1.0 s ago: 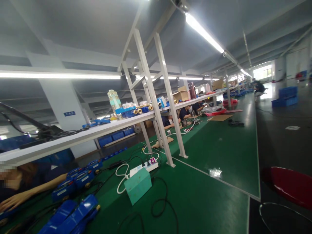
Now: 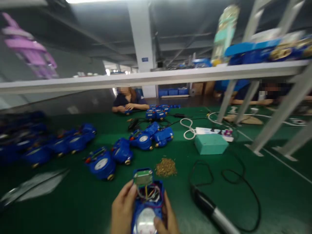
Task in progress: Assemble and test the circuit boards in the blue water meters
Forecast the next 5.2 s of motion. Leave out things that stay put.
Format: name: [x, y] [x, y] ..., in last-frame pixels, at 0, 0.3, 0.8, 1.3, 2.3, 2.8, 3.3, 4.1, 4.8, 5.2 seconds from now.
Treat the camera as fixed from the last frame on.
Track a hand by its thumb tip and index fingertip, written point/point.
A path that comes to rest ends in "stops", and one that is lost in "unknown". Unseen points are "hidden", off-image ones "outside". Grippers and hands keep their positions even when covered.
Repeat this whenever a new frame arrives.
blue water meter: [147, 209] [142, 223] [139, 222] [143, 218] [141, 216] [141, 217] [139, 216] [140, 217] stops
green LCD circuit board in blue holder: [143, 177] [141, 184] [143, 183] [146, 181] stops
left hand: [137, 184]/[135, 180] [134, 189]/[138, 183] [133, 186]/[140, 183] [133, 188]/[135, 189] [138, 190]/[140, 193] [137, 191]/[138, 195] [138, 186]/[140, 193] [138, 188]/[140, 198] [136, 188]/[137, 199] [137, 189]/[138, 199]
right hand: [157, 218]/[159, 191] [173, 203]/[174, 186] [150, 192]/[149, 169] [151, 188]/[149, 170] [153, 189]/[147, 170] [152, 189]/[150, 170] [152, 190]/[148, 172] [153, 190]/[149, 172] stops

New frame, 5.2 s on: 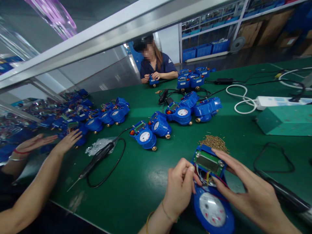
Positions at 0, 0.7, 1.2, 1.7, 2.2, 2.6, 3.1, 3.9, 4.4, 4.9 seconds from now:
left hand: [193, 166]/[196, 176] [205, 173]/[197, 153] [205, 172]/[197, 153] [199, 167]/[197, 167] [200, 168]/[196, 170] [198, 167]/[195, 170] [197, 167]/[196, 169] [203, 168]/[201, 160] [204, 176]/[203, 145] [202, 176]/[201, 146]

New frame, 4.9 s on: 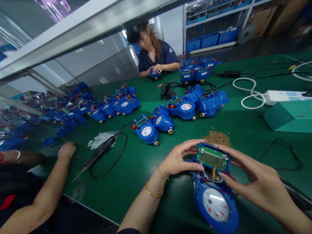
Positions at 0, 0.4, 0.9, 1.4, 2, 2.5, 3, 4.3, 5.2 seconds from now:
blue water meter: [214, 194] [214, 193] [214, 193] [215, 193] [215, 193] [214, 193] [211, 189] stops
green LCD circuit board in blue holder: [213, 159] [213, 159] [213, 158] [214, 159] [213, 160] [210, 159] [205, 156] [205, 157] [207, 158]
left hand: [207, 173]/[206, 141] [206, 168]/[208, 141] [203, 166]/[207, 143] [204, 167]/[208, 142] [207, 176]/[209, 143] [209, 175]/[208, 145] [207, 170]/[200, 143] [208, 170]/[202, 145] [209, 172]/[203, 146]
right hand: [222, 169]/[219, 149] [223, 169]/[221, 149] [223, 169]/[221, 149] [223, 169]/[221, 149] [223, 171]/[221, 150] [221, 169]/[216, 147] [240, 176]/[235, 165] [215, 172]/[213, 178] [216, 173]/[217, 184]

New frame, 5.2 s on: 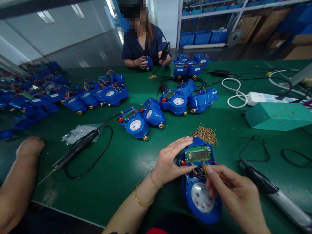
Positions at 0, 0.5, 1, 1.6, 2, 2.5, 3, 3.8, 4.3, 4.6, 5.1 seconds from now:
green LCD circuit board in blue holder: [198, 155] [198, 154] [198, 154] [196, 154] [194, 152] [196, 157] [196, 158] [196, 160] [200, 161] [199, 160] [196, 155]
left hand: [199, 168]/[195, 143] [198, 167]/[193, 142] [198, 168]/[194, 142] [198, 168]/[191, 141] [198, 168]/[191, 142] [195, 172]/[192, 146] [208, 176]/[198, 146] [207, 174]/[197, 150] [210, 176]/[201, 150] [207, 173]/[199, 148] [204, 168]/[194, 146]
right hand: [207, 169]/[206, 180] [202, 167]/[201, 175] [204, 168]/[203, 174] [201, 167]/[206, 184] [202, 171]/[199, 169] [200, 166]/[206, 172] [204, 166]/[208, 173] [223, 173]/[218, 170] [221, 167]/[222, 177] [216, 164]/[213, 168] [205, 168]/[205, 160]

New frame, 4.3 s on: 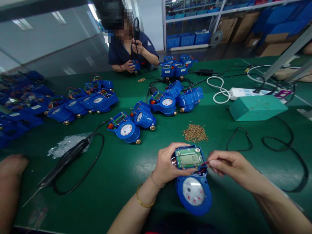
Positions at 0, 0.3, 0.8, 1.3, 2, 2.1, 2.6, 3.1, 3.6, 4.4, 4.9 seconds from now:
green LCD circuit board in blue holder: [189, 159] [188, 158] [185, 153] [184, 151] [184, 151] [184, 152] [188, 163] [190, 164] [190, 164] [189, 165] [188, 162]
left hand: [199, 171]/[189, 148] [197, 169]/[188, 146] [193, 165]/[184, 145] [192, 163]/[182, 143] [193, 163]/[184, 144] [193, 163]/[184, 144] [201, 182]/[192, 152] [204, 182]/[192, 154] [204, 180]/[191, 152] [199, 177]/[188, 153] [200, 178]/[189, 152]
right hand: [207, 162]/[210, 170] [203, 160]/[201, 164] [195, 165]/[194, 157] [194, 165]/[193, 164] [192, 163]/[198, 168] [192, 162]/[197, 167] [199, 161]/[198, 168] [201, 165]/[196, 169] stops

